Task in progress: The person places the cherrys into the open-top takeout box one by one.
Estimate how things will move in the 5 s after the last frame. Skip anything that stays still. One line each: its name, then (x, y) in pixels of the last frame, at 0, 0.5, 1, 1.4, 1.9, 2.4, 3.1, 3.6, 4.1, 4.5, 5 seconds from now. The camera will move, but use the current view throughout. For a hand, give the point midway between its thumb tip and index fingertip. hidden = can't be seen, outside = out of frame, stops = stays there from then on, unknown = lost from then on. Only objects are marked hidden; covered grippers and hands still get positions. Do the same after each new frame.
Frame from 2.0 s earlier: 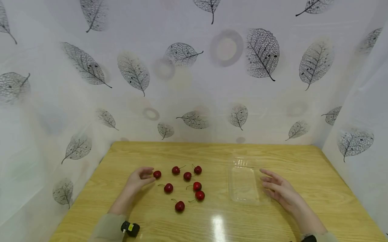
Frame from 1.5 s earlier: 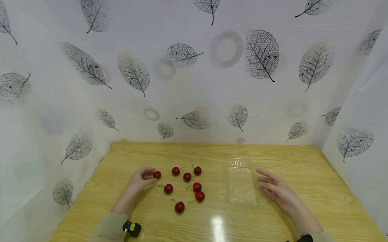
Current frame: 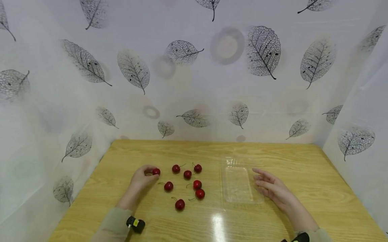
red cherry: (156, 172) (156, 172) (155, 170) (160, 167) (173, 167) (182, 169) (206, 172) (218, 173) (226, 176) (228, 179) (230, 182)
left hand: (156, 173) (156, 173) (156, 171) (160, 168) (173, 168) (182, 171) (206, 174) (219, 174) (227, 177) (229, 181) (231, 185)

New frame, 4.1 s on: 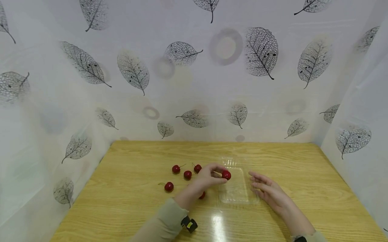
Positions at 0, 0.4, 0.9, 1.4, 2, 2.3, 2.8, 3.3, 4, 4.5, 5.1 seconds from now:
red cherry: (226, 175) (228, 178) (229, 182) (229, 183) (232, 193) stops
left hand: (227, 177) (229, 180) (230, 184) (231, 186) (231, 185) (231, 183) (230, 182) (222, 178) (208, 174) (188, 171) (167, 168)

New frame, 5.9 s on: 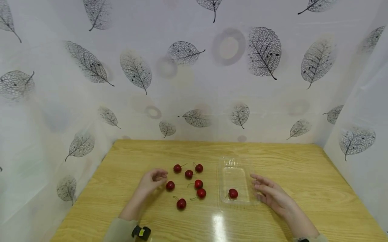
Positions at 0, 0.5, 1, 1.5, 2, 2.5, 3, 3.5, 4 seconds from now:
red cherry: (170, 186) (171, 183) (173, 182) (173, 182) (174, 181) (176, 176) (192, 169) (211, 168) (225, 168)
left hand: (166, 178) (169, 184) (173, 183) (173, 182) (173, 181) (176, 176) (192, 169) (211, 168) (226, 170)

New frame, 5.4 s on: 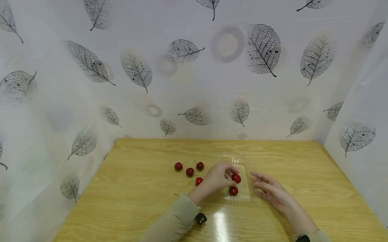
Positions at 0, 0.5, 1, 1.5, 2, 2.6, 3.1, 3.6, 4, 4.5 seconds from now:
red cherry: (236, 178) (236, 180) (242, 170) stops
left hand: (237, 180) (237, 181) (237, 180) (236, 177) (230, 170) (212, 160) (197, 155) (186, 155) (181, 157) (178, 160)

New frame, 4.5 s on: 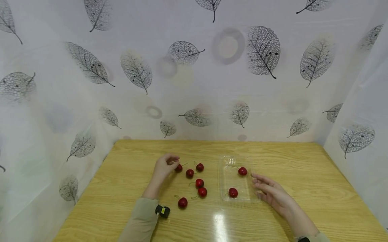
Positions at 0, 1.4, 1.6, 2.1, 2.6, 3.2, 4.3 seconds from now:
red cherry: (179, 168) (184, 175) (185, 176) (185, 175) (184, 173) (183, 171) (189, 161)
left hand: (178, 161) (183, 169) (183, 171) (185, 175) (184, 174) (183, 171) (189, 160)

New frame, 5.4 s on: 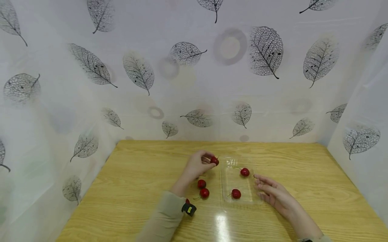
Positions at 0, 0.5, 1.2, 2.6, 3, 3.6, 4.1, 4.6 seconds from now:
red cherry: (215, 161) (225, 166) (232, 174) (233, 180) (232, 175) (231, 168) stops
left hand: (215, 162) (226, 166) (234, 174) (234, 181) (233, 178) (226, 172) (213, 169) (200, 169)

